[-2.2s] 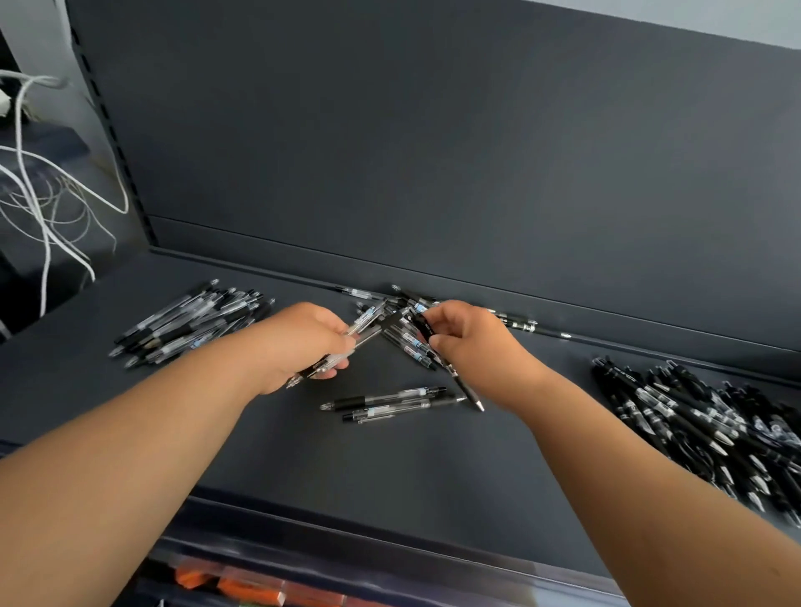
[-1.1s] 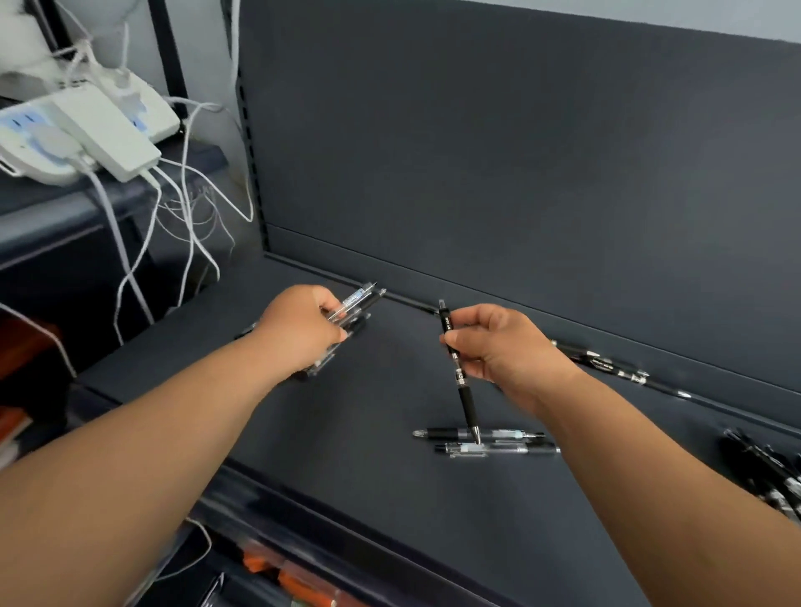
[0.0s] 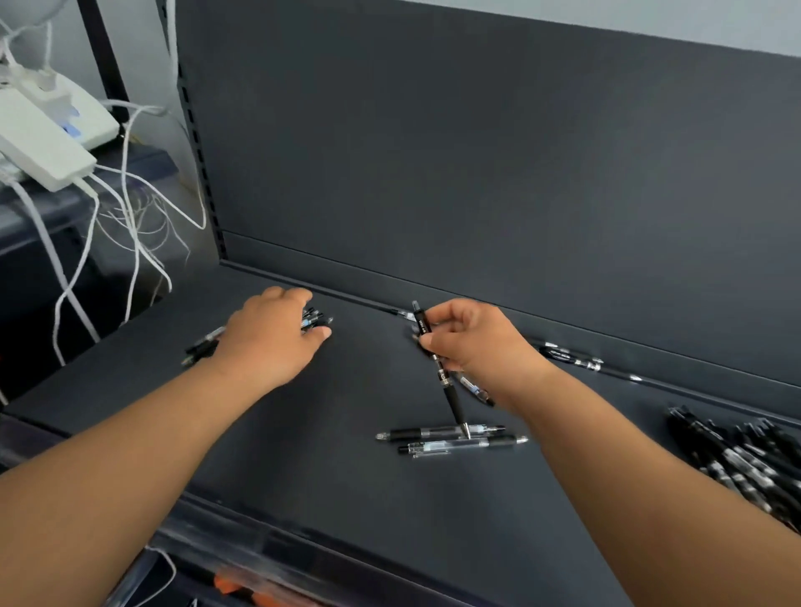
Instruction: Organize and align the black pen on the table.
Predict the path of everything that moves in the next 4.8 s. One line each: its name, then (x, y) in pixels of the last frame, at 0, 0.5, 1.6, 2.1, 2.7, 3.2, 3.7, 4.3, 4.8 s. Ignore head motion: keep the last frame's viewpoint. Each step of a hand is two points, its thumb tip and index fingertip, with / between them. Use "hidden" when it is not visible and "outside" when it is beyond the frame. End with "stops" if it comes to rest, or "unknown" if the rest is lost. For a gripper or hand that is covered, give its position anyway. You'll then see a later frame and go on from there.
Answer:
black retractable pen: (442, 370) (738, 467) outside outside hidden hidden hidden hidden hidden
clear pen with black grip: (441, 433) (441, 433) (441, 433) (473, 427) (474, 359) (437, 354) (297, 359) (302, 364) hidden
clear pen with black grip: (463, 444) (463, 444) (463, 444) (484, 437) (514, 373) (447, 359) (309, 368) (308, 369) hidden
left hand: (328, 324)/(307, 290) (565, 384)/(558, 334) (469, 406)/(453, 367) (466, 432)/(460, 426) (475, 377)/(486, 368) (456, 359)/(461, 355) (319, 361)/(313, 351) (444, 367)/(449, 344) (433, 360)/(450, 363)
right hand: (419, 338)/(420, 322) (647, 405)/(629, 376) (495, 435)/(481, 405) (502, 438)/(492, 412) (527, 397)/(509, 385) (456, 386)/(447, 376) (455, 384)/(452, 341) (501, 377)/(504, 356) (507, 375)/(506, 373)

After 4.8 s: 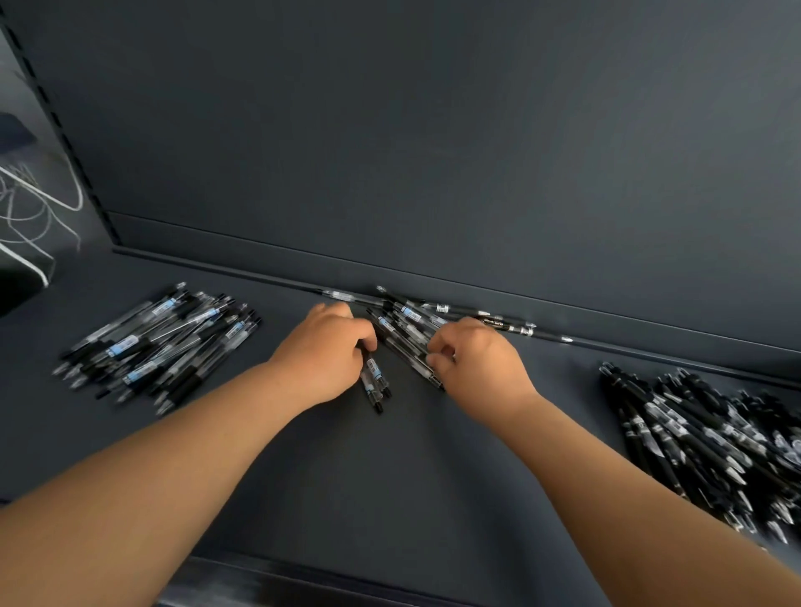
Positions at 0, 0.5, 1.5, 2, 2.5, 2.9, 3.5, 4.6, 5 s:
bunch of clear pens: (390, 354) (386, 359) (383, 363) (377, 369) (358, 366) (286, 349) (262, 350) (239, 346) (239, 346)
left hand: (355, 341)/(376, 343) (370, 356)/(375, 340) (373, 359)/(373, 340) (358, 364)/(357, 330) (355, 370)/(351, 361) (266, 360)/(270, 339) (274, 356)/(283, 325) (355, 329)/(360, 304) (348, 308)/(365, 285)
right hand: (433, 350)/(433, 348) (418, 370)/(415, 353) (420, 374)/(411, 354) (439, 379)/(432, 363) (357, 380)/(361, 379) (275, 370)/(267, 367) (308, 374)/(279, 366) (470, 335)/(463, 316) (482, 328)/(476, 309)

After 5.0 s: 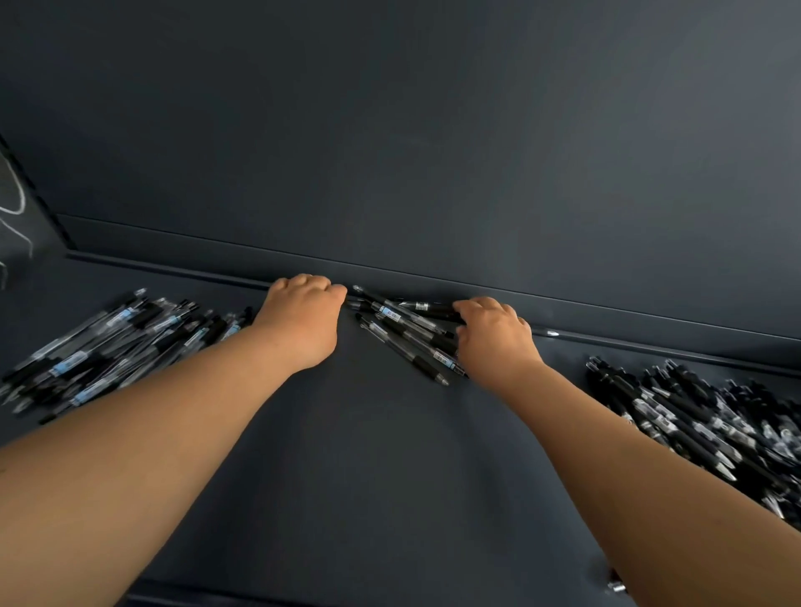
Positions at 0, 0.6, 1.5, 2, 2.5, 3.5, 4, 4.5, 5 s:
clear pen with blue label: hidden hidden hidden hidden (374, 389) (433, 365) (436, 354) (387, 356) (277, 373)
clear pen with black grip: hidden hidden hidden hidden hidden (471, 379) (435, 345) (382, 334) (243, 357)
black retractable pen: hidden hidden (457, 341) (450, 445) (448, 449) (457, 458) stops
left hand: (323, 310)/(341, 285) (326, 306)/(334, 294) (350, 342)/(349, 334) (377, 363)/(367, 352) (390, 392)/(362, 388) (424, 375)/(419, 377) (427, 369)/(440, 360) (396, 339)/(390, 355) (284, 368)/(279, 338)
right hand: (464, 326)/(458, 306) (468, 329)/(462, 308) (437, 345)/(443, 326) (426, 396)/(431, 353) (442, 406)/(443, 384) (465, 396)/(461, 382) (422, 374)/(441, 355) (388, 380)/(380, 359) (431, 387)/(439, 379)

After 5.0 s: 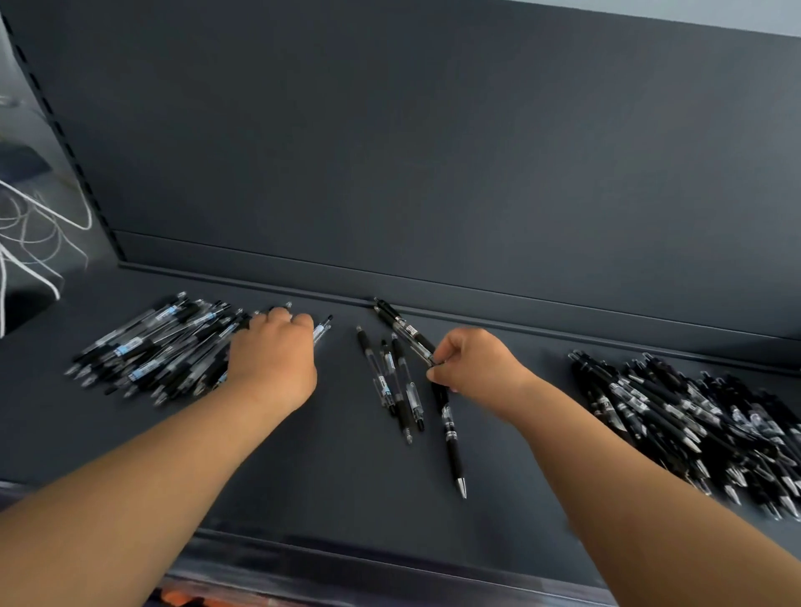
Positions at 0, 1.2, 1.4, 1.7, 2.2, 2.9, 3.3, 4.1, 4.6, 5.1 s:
black retractable pen: (449, 428) (470, 399) (527, 399) (541, 396) (564, 392) stops
clear pen with black grip: (376, 370) (371, 370) (380, 363) (387, 358) (352, 372) hidden hidden (324, 371) (317, 360) (310, 362)
clear pen with black grip: (408, 382) (408, 382) (408, 382) (408, 382) (410, 383) (433, 331) (440, 335) (410, 388) (387, 387) hidden
clear pen with black grip: (397, 392) (397, 392) (397, 392) (397, 392) (397, 392) (405, 397) (389, 393) (397, 392) (381, 397) (378, 396)
left hand: (303, 355)/(299, 329) (364, 368)/(362, 358) (371, 365)/(373, 352) (383, 364)/(388, 351) (357, 370)/(357, 351) (416, 382)/(388, 389) (383, 377)/(376, 374) (403, 362)/(404, 344) (386, 362)/(387, 368) (423, 377)/(418, 373)
right hand: (429, 372)/(436, 364) (453, 362)/(451, 356) (503, 362)/(501, 355) (489, 369)/(487, 355) (411, 407)/(419, 388) (436, 369)/(427, 354) (463, 363)/(440, 349) (430, 327)/(425, 327) (433, 358)/(442, 360) (418, 345)/(435, 347)

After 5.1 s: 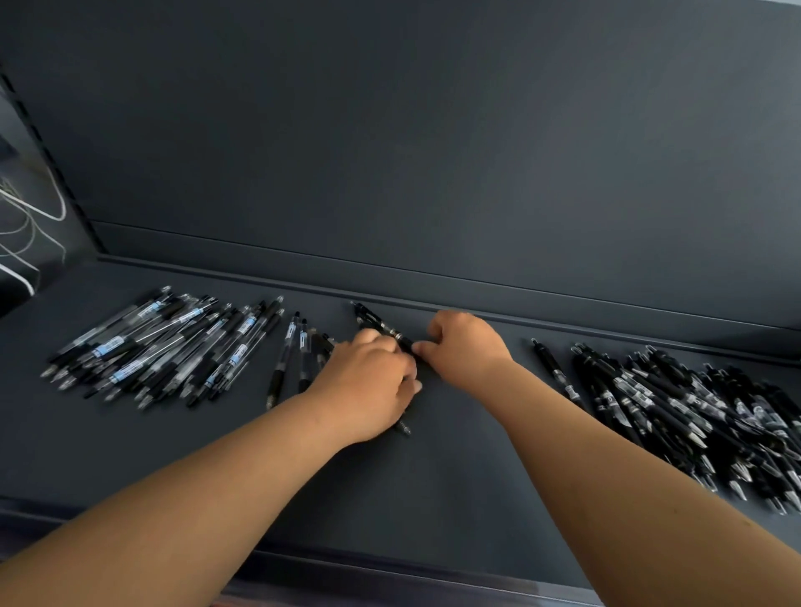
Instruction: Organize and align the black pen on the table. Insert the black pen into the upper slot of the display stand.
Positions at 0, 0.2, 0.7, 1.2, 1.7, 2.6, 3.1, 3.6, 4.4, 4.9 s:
black retractable pen: hidden hidden hidden (657, 526) (657, 526) (722, 467) outside hidden hidden hidden
clear pen with black grip: (376, 394) (352, 400) (268, 392) hidden hidden hidden hidden hidden hidden hidden
black retractable pen: (396, 334) (395, 336) (459, 352) (551, 385) (595, 397) hidden hidden hidden hidden hidden
bunch of black pens: hidden hidden hidden (781, 442) (781, 442) (781, 442) (781, 442) (781, 442) (794, 446) (798, 445)
left hand: (422, 375)/(417, 369) (413, 383)/(383, 381) (306, 358)/(329, 344) (468, 374)/(476, 347) (568, 405)/(563, 379) (616, 405)/(631, 404) (743, 400)/(739, 387) outside/(787, 414) (791, 423)/(778, 411) outside
right hand: (416, 340)/(434, 342) (418, 352)/(422, 350) (475, 372)/(481, 370) (563, 407)/(565, 395) (655, 496)/(612, 491) (692, 436)/(703, 442) outside outside outside outside

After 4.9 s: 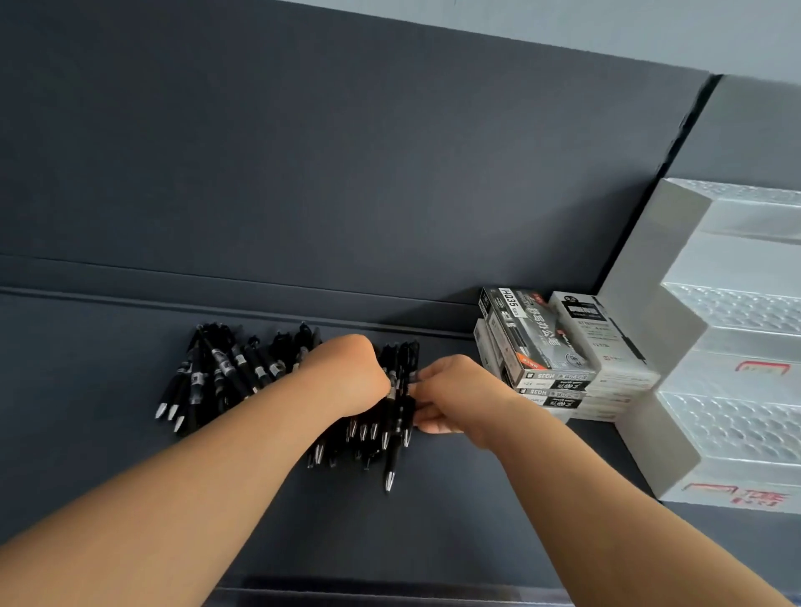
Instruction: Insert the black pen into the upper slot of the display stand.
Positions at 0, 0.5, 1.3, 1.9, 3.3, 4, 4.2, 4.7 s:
bunch of black pens: (382, 403) (387, 408) (379, 395) (395, 332) (602, 287) (630, 300) (614, 294) (623, 283)
black retractable pen: hidden hidden hidden (433, 311) (763, 217) (753, 216) (739, 232) (711, 263)
left hand: (376, 380)/(363, 383) (429, 401)/(375, 397) (413, 387)/(387, 370) (425, 363)/(411, 326) (655, 288)/(640, 279) (694, 299)/(658, 283) (671, 293)/(642, 277) (677, 286)/(653, 273)
right hand: (411, 395)/(412, 392) (421, 396)/(412, 394) (423, 333)/(398, 375) (411, 351)/(400, 338) (798, 185)/(794, 185) (779, 184)/(774, 191) (760, 203)/(752, 214) (730, 236)/(727, 250)

